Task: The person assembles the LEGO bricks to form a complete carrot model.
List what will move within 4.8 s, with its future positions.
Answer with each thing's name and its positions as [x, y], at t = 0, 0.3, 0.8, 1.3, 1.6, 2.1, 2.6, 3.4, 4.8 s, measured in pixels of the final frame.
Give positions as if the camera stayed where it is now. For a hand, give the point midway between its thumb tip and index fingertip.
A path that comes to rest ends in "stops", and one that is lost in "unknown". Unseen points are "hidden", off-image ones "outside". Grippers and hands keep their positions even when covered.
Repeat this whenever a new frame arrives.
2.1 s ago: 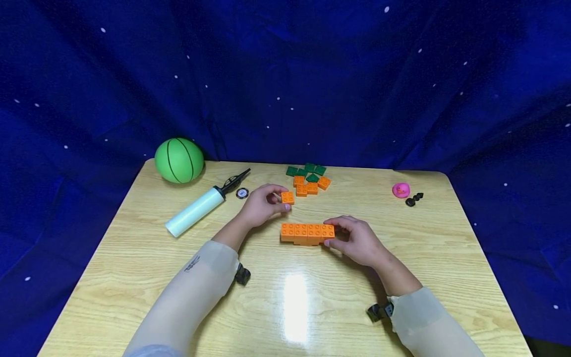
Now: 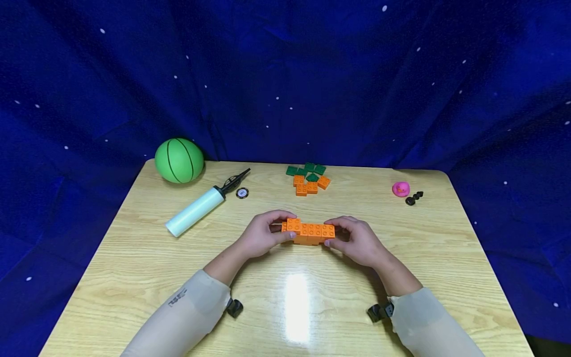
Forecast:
left hand: [300, 224] [300, 224] [300, 225] [301, 225] [303, 222] [302, 223] [303, 223] [299, 211] [298, 192]

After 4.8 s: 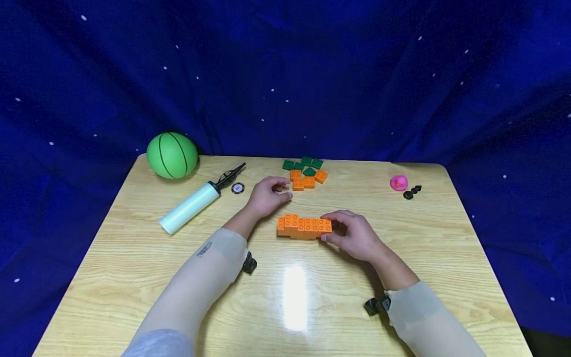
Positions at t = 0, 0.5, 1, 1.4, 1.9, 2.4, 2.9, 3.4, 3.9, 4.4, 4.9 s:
orange square LEGO brick: [298, 184] [298, 184] [297, 186] [295, 189] [292, 193] [294, 196] [292, 197] [290, 197] [295, 201] [303, 214] [305, 221]
left hand: [294, 188] [298, 185] [300, 187] [298, 190] [297, 192] [298, 194] [297, 196] [295, 197] [300, 201] [309, 214] [311, 220]

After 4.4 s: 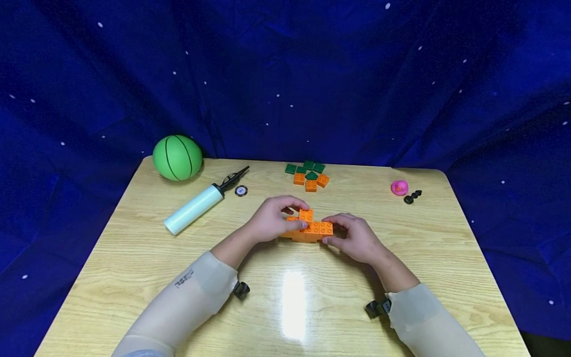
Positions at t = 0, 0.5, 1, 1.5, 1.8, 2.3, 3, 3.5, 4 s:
left hand: [311, 215] [314, 221] [312, 224] [311, 224] [312, 224] [312, 225] [312, 226] [309, 223] [292, 226]

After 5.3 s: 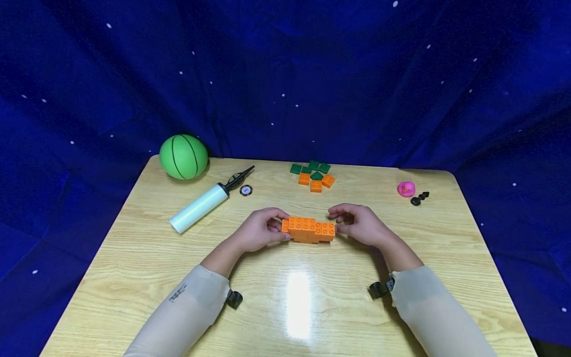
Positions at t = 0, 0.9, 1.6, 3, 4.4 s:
orange square LEGO brick: [316, 185] [316, 185] [316, 185] [321, 199] [327, 212]
right hand: [333, 218] [322, 196] [319, 184] [323, 198] [328, 212]

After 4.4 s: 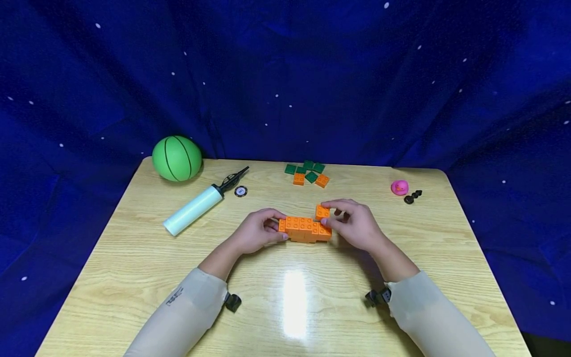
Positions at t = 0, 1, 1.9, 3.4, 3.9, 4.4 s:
orange square LEGO brick: [322, 212] [319, 225] stops
right hand: [323, 212] [321, 223] [321, 227] [324, 207] [324, 196] [322, 187]

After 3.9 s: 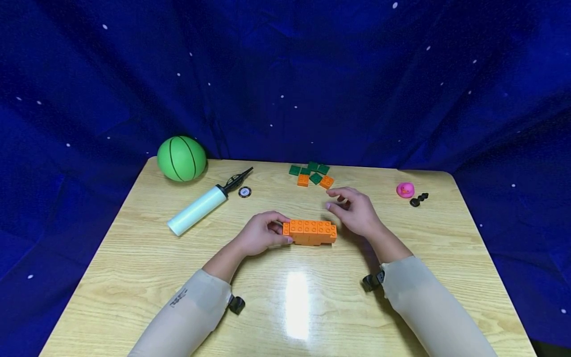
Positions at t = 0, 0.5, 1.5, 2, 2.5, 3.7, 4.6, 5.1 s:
orange square LEGO brick: [327, 182] [327, 182] [327, 181] [326, 182] [329, 185] [329, 198] [324, 209] [321, 221]
right hand: [328, 198] [326, 188] [328, 180] [328, 182] [331, 185] [330, 196] [326, 209] [323, 219]

